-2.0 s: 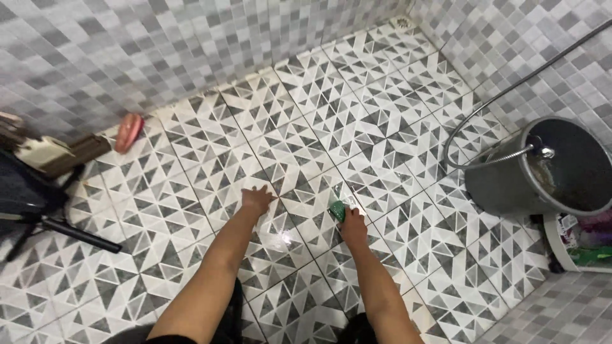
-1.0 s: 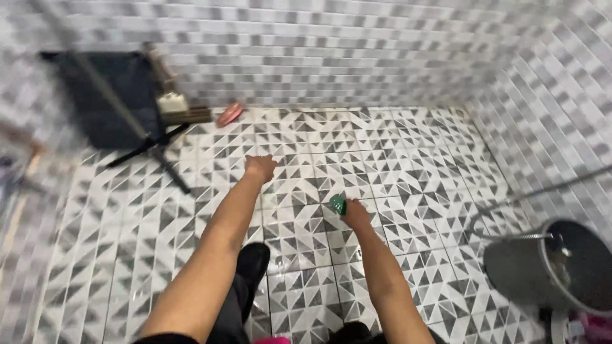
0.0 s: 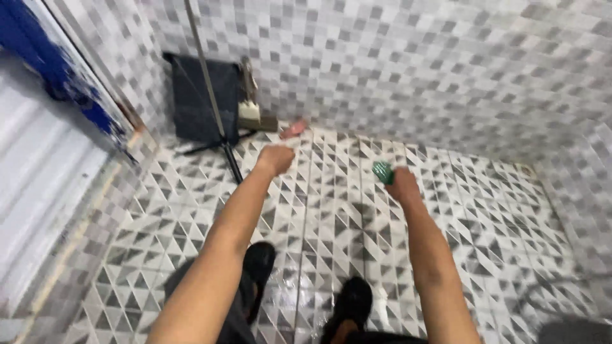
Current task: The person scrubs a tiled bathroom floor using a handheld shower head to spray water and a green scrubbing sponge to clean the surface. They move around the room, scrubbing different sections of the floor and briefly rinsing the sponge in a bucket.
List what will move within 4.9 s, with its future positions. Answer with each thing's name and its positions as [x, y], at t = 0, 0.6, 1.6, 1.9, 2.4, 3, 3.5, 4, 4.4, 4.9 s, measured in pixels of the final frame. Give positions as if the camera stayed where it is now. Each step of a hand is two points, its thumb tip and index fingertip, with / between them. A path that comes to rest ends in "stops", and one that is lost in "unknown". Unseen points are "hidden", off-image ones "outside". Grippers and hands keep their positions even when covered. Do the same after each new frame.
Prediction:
green scrubbing brush: [383, 173] [341, 210] [385, 235] [308, 212] [322, 218] [275, 214] [343, 209] [325, 205] [283, 208] [368, 206]
left hand: [286, 159]/[284, 160] [245, 169]/[244, 170] [251, 180]/[251, 179] [251, 180]/[251, 179] [249, 180]/[250, 177] [248, 182]/[249, 179] [252, 182]/[254, 181] [247, 187]/[248, 188] [255, 184]/[256, 184] [250, 190]/[251, 190]
right hand: [384, 187]/[392, 176] [339, 221]/[347, 214] [370, 240]/[383, 239] [304, 233]/[312, 228] [322, 235]/[327, 231] [287, 230]/[286, 228] [343, 222]/[345, 222] [325, 219]/[334, 214] [293, 221]/[294, 218] [360, 219]/[368, 217]

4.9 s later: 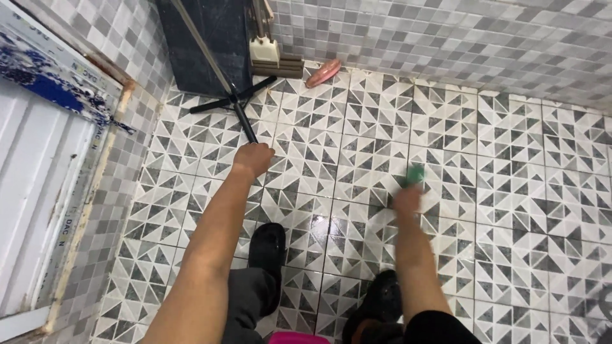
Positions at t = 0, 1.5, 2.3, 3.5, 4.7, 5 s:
green scrubbing brush: [414, 176] [316, 159] [301, 145] [383, 177] [385, 176] [313, 128]
left hand: [265, 160]/[267, 159] [312, 155]/[308, 162] [304, 160]/[300, 143] [373, 185]/[374, 178] [372, 177]/[373, 178] [313, 141]/[309, 127]
right hand: [402, 192]/[411, 189] [409, 187]/[406, 175] [415, 192]/[414, 182] [426, 195]/[425, 183] [419, 181]/[419, 168] [420, 184]/[419, 170]

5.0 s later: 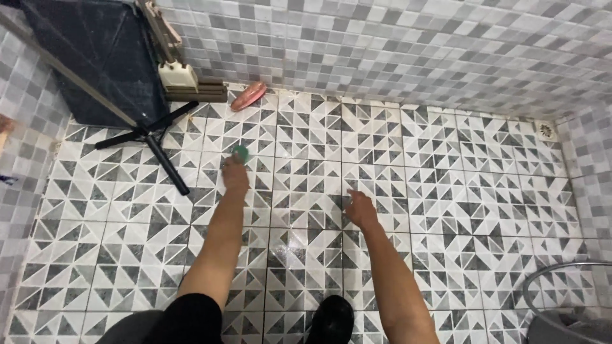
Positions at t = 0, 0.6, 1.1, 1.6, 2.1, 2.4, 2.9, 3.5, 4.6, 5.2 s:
green scrubbing brush: [240, 155] [323, 189] [285, 192] [388, 219] [522, 321] outside outside outside outside outside
left hand: [242, 169]/[237, 154] [313, 193]/[314, 189] [277, 209]/[280, 199] [371, 209]/[388, 197] [492, 295]/[545, 306] [528, 335]/outside [480, 290]/[487, 284] [478, 294]/[480, 287] outside [497, 321]/[532, 309]
right hand: [350, 204]/[349, 189] [351, 197]/[350, 182] [370, 201]/[370, 184] [401, 245]/[407, 216] [510, 335]/[548, 326] outside outside outside outside outside

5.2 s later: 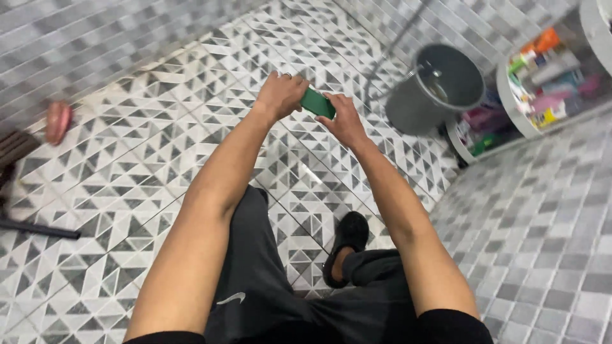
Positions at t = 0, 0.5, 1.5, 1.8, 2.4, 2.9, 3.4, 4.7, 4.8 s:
green scrubbing brush: [318, 103] [195, 69] [182, 93] [122, 170] [177, 95] [119, 166] [167, 139] [207, 84] [196, 87]
left hand: [299, 110]/[302, 86] [158, 107]/[150, 83] [34, 167]/[30, 166] [41, 197]/[38, 195] [76, 187]/[76, 185] [68, 204]/[69, 202] [82, 176]/[80, 176] [67, 190]/[63, 185] [59, 194]/[53, 186]
right hand: [318, 120]/[323, 95] [211, 80]/[202, 52] [187, 103]/[191, 92] [145, 171]/[137, 163] [189, 110]/[192, 103] [138, 168]/[131, 160] [184, 138]/[177, 135] [209, 98]/[214, 88] [196, 101]/[203, 92]

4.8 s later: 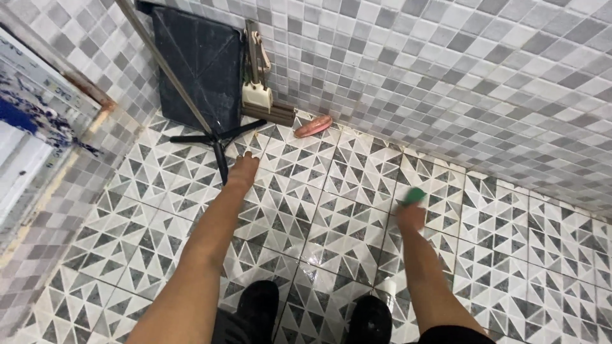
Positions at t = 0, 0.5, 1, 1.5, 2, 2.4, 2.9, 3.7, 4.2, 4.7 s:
green scrubbing brush: [413, 198] [265, 238] [396, 182] [259, 203] [326, 169] [342, 155] [277, 171] [322, 155] [301, 179] [414, 166]
left hand: [249, 172]/[254, 163] [248, 173]/[252, 165] [240, 175]/[245, 169] [260, 153]/[264, 153] [230, 139]/[232, 142] [223, 171]/[222, 172] [205, 183]/[206, 178] [223, 179]/[223, 172] [228, 177]/[231, 170] [231, 174]/[231, 168]
right hand: [399, 206]/[413, 205] [286, 232]/[276, 227] [386, 197]/[396, 192] [269, 215]/[264, 203] [331, 187]/[337, 179] [336, 168]/[348, 166] [293, 182]/[292, 174] [330, 176]/[332, 165] [318, 194]/[315, 188] [401, 179]/[412, 177]

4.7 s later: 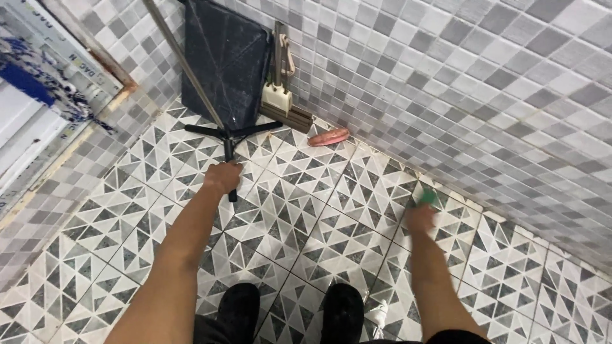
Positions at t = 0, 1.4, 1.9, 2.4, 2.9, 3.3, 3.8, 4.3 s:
green scrubbing brush: [427, 198] [381, 164] [329, 163] [466, 215] [367, 180] [385, 202] [481, 230] [328, 182]
left hand: [237, 176]/[238, 169] [240, 185]/[246, 178] [232, 182]/[238, 175] [303, 156]/[308, 149] [322, 156]/[322, 155] [333, 165]/[335, 163] [294, 158]/[298, 154] [300, 153]/[303, 149]
right hand: [411, 209]/[422, 209] [372, 180]/[386, 179] [338, 181]/[338, 168] [458, 223]/[464, 222] [369, 202]/[373, 190] [395, 228]/[397, 230] [460, 233]/[470, 238] [344, 194]/[339, 185]

